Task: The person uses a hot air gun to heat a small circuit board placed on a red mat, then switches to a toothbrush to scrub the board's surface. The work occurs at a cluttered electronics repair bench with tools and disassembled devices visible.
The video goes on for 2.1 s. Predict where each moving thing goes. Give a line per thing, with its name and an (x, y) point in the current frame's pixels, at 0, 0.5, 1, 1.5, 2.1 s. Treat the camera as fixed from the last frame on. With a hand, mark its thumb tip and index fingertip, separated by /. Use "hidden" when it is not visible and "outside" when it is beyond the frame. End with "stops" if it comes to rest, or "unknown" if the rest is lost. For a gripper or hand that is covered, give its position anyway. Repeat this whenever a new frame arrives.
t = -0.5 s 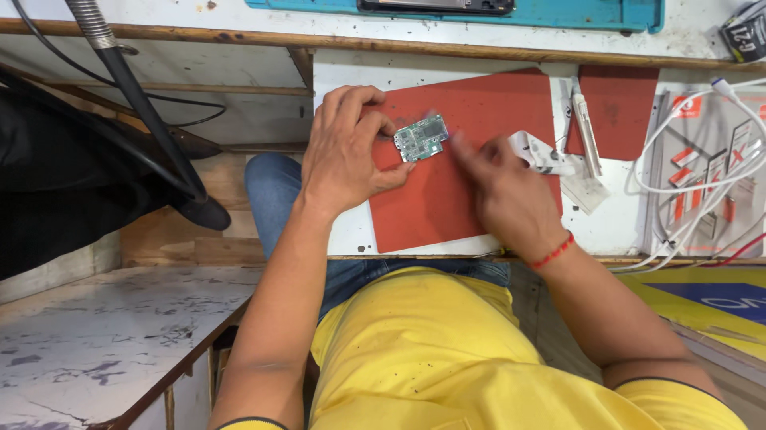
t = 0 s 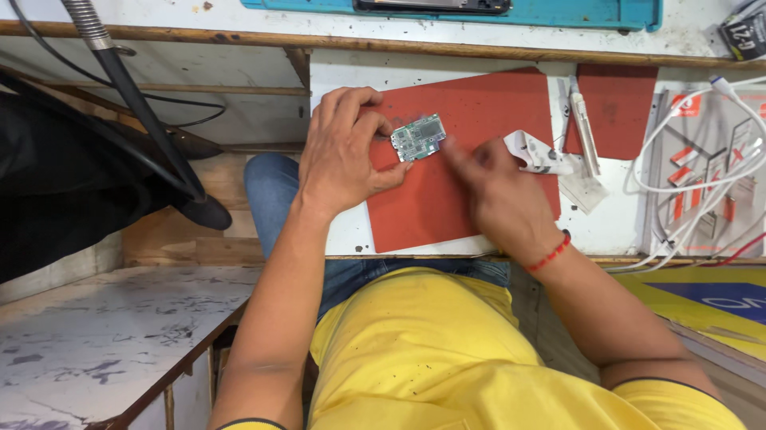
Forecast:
purple toothbrush: (448, 143) (429, 119) (448, 130) (445, 118) (415, 156)
right hand: (486, 184)/(453, 144) (473, 181)/(442, 136) (483, 177)/(448, 140) (472, 174)/(446, 139) (470, 181)/(435, 148)

